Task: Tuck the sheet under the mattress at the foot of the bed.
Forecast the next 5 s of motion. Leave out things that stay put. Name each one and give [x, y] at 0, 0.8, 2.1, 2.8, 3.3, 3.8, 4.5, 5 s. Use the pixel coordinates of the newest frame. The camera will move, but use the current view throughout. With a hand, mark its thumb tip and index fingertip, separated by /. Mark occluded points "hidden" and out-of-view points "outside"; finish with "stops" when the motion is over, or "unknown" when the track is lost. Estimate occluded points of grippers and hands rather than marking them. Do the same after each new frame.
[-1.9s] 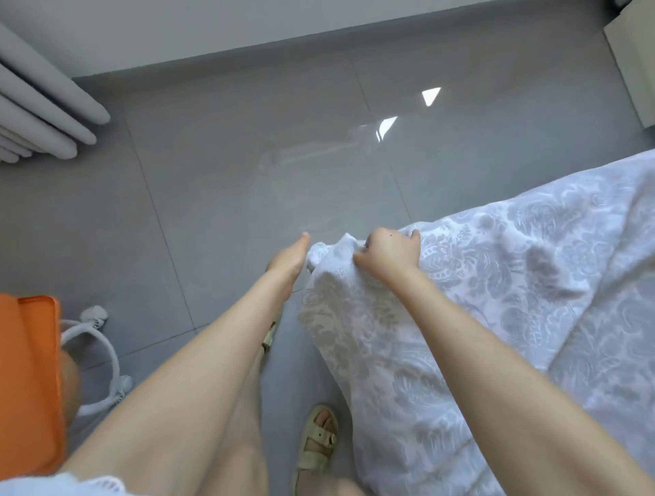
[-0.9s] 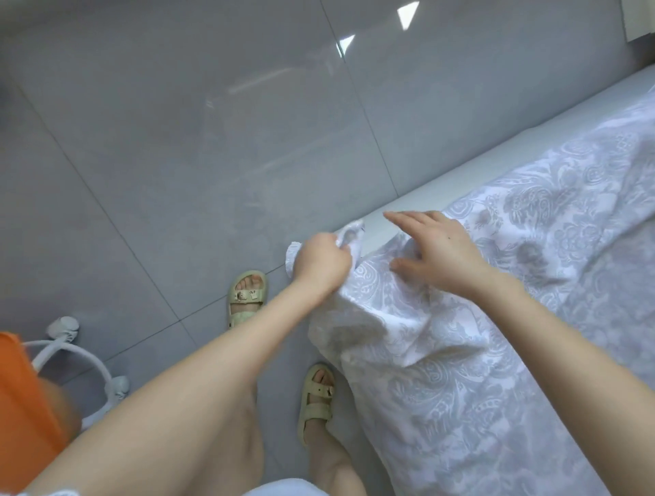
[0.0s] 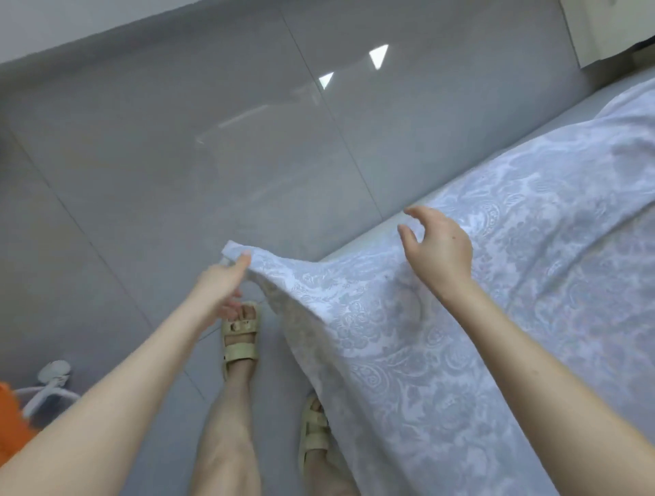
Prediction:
grey floral bed sheet: [491, 312] [539, 330] outside outside outside [518, 422] [472, 320] [461, 316]
left hand: [248, 248]/[245, 280] [295, 282]/[294, 295] outside outside outside [321, 362]/[330, 375] [340, 303]/[340, 321] [325, 276]/[322, 287]
right hand: [405, 222]/[408, 205] [452, 308]/[472, 287] outside outside [459, 470]/[453, 435] [385, 321]/[376, 292] [404, 258]/[409, 271] [388, 255]/[389, 259]

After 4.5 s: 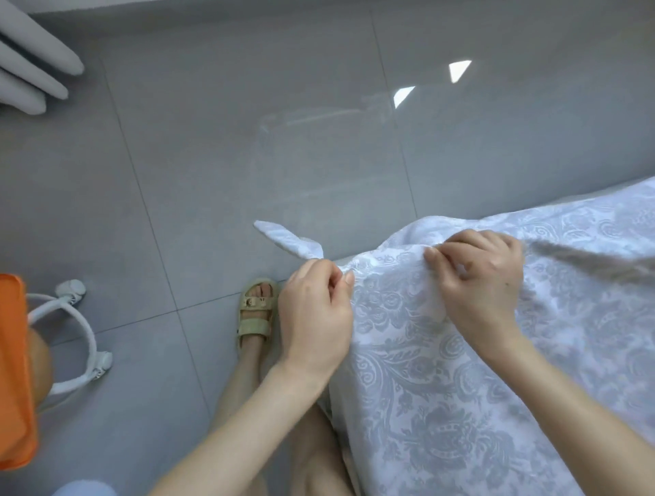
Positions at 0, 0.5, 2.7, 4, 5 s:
grey floral bed sheet: [496, 343] [483, 341] [552, 397] [500, 352] [504, 378]
mattress: [507, 353] [507, 353] [554, 394] [512, 358] [505, 395]
left hand: [344, 271]/[338, 290] [339, 253]/[332, 262] [443, 317]/[501, 343] [386, 246]/[393, 304] [296, 298]/[311, 310]
right hand: [431, 245]/[433, 263] [414, 250]/[414, 255] [452, 292]/[503, 326] [379, 255]/[404, 283] [374, 302]/[372, 281]

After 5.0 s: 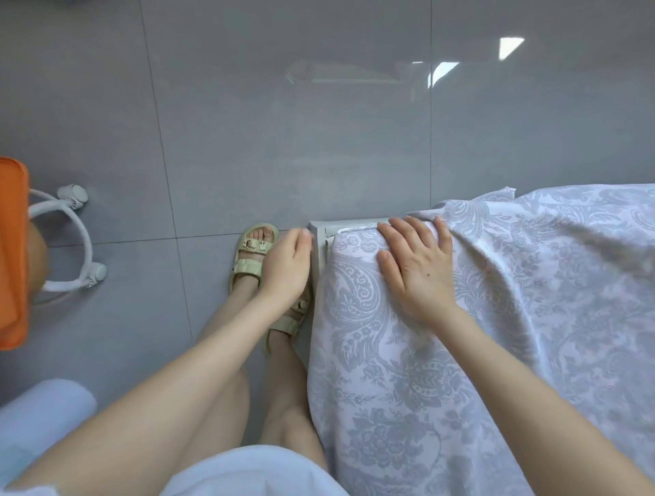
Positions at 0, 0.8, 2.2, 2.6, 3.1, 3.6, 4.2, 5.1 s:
grey floral bed sheet: [491, 343] [405, 390] [403, 425] [416, 440] [404, 431] [418, 429] outside outside
mattress: [491, 353] [421, 387] [420, 419] [435, 432] [411, 433] [430, 427] outside outside
left hand: [304, 231]/[316, 249] [304, 383]/[324, 394] [321, 434]/[319, 436] [343, 420]/[363, 412] [314, 398]/[348, 394] [309, 447]/[340, 443] [298, 494]/outside outside
right hand: [383, 248]/[383, 230] [294, 371]/[323, 348] [290, 402]/[339, 390] [299, 426]/[348, 399] [282, 395]/[329, 384] [304, 410]/[348, 392] outside outside

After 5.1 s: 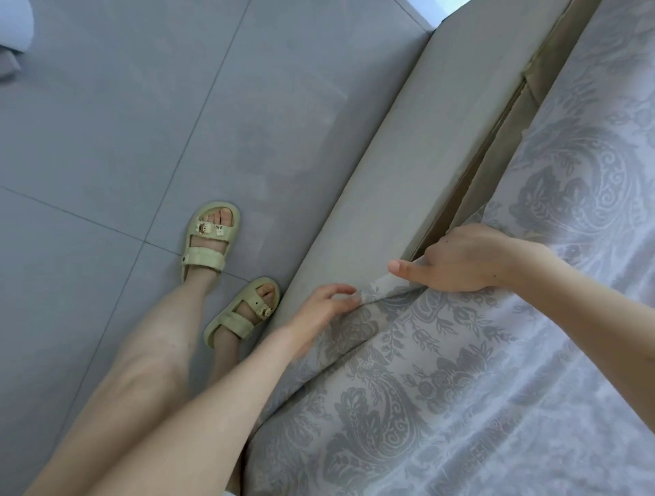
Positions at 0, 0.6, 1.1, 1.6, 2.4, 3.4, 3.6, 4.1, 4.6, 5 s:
grey floral bed sheet: [512, 322] [514, 332] [517, 305] [526, 316] [511, 359] [387, 468] [393, 482] [403, 463] [422, 447] outside
mattress: [522, 327] [524, 337] [527, 311] [537, 324] [517, 388] [405, 463] [414, 473] [411, 464] [433, 444] outside
left hand: [360, 298]/[359, 290] [395, 307]/[418, 312] [398, 260]/[414, 281] [398, 270]/[426, 297] [340, 344]/[364, 356] [270, 426]/[291, 430] [304, 442]/[335, 433] [304, 398]/[337, 409] [317, 414]/[337, 415] [233, 447]/[256, 464]
right hand: [384, 266]/[415, 274] [390, 270]/[455, 288] [375, 267]/[432, 275] [384, 271]/[433, 291] [355, 299]/[373, 286] [278, 394]/[322, 400] [283, 402]/[339, 401] [297, 422]/[356, 413] [301, 384]/[349, 350] [238, 473]/[289, 487]

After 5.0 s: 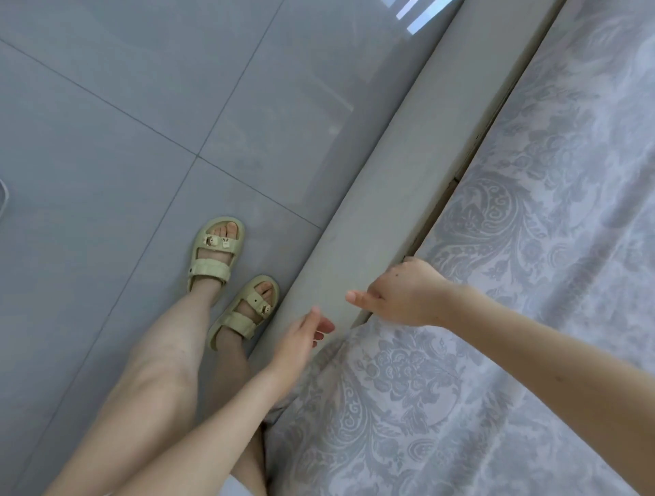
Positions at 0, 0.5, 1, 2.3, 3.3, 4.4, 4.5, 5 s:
grey floral bed sheet: [507, 302] [449, 352] [425, 414] [436, 405] [375, 485] outside outside outside
mattress: [512, 307] [456, 360] [431, 422] [437, 416] outside outside outside outside
left hand: [317, 303]/[337, 327] [300, 356]/[313, 381] [296, 419]/[320, 414] [309, 397]/[335, 393] [228, 461]/[235, 490] outside/[291, 492] outside/[289, 492] outside
right hand: [344, 290]/[396, 308] [310, 340]/[352, 336] [305, 360]/[340, 357] [306, 381]/[352, 374] [233, 490]/[287, 492] [245, 477]/[291, 443] [229, 488]/[286, 477] outside

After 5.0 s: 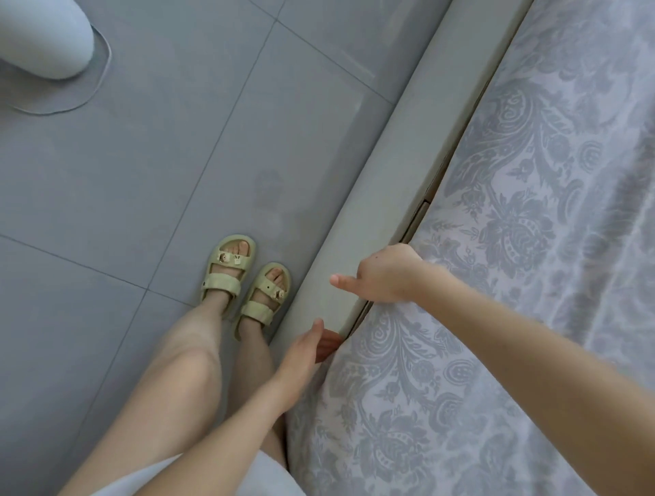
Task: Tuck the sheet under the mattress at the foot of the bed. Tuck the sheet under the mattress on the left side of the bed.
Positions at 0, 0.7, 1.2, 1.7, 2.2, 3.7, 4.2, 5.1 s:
grey floral bed sheet: [501, 286] [447, 366] [417, 406] [412, 446] outside stops
mattress: [512, 291] [450, 374] [420, 413] [406, 470] outside stops
left hand: [319, 317]/[345, 338] [298, 387]/[322, 396] [299, 395]/[322, 420] [276, 456]/[300, 462] [242, 397]/[262, 431] unknown
right hand: [330, 275]/[382, 289] [301, 346]/[339, 339] [294, 384]/[334, 391] [273, 434]/[317, 445] [290, 463]/[288, 452] unknown

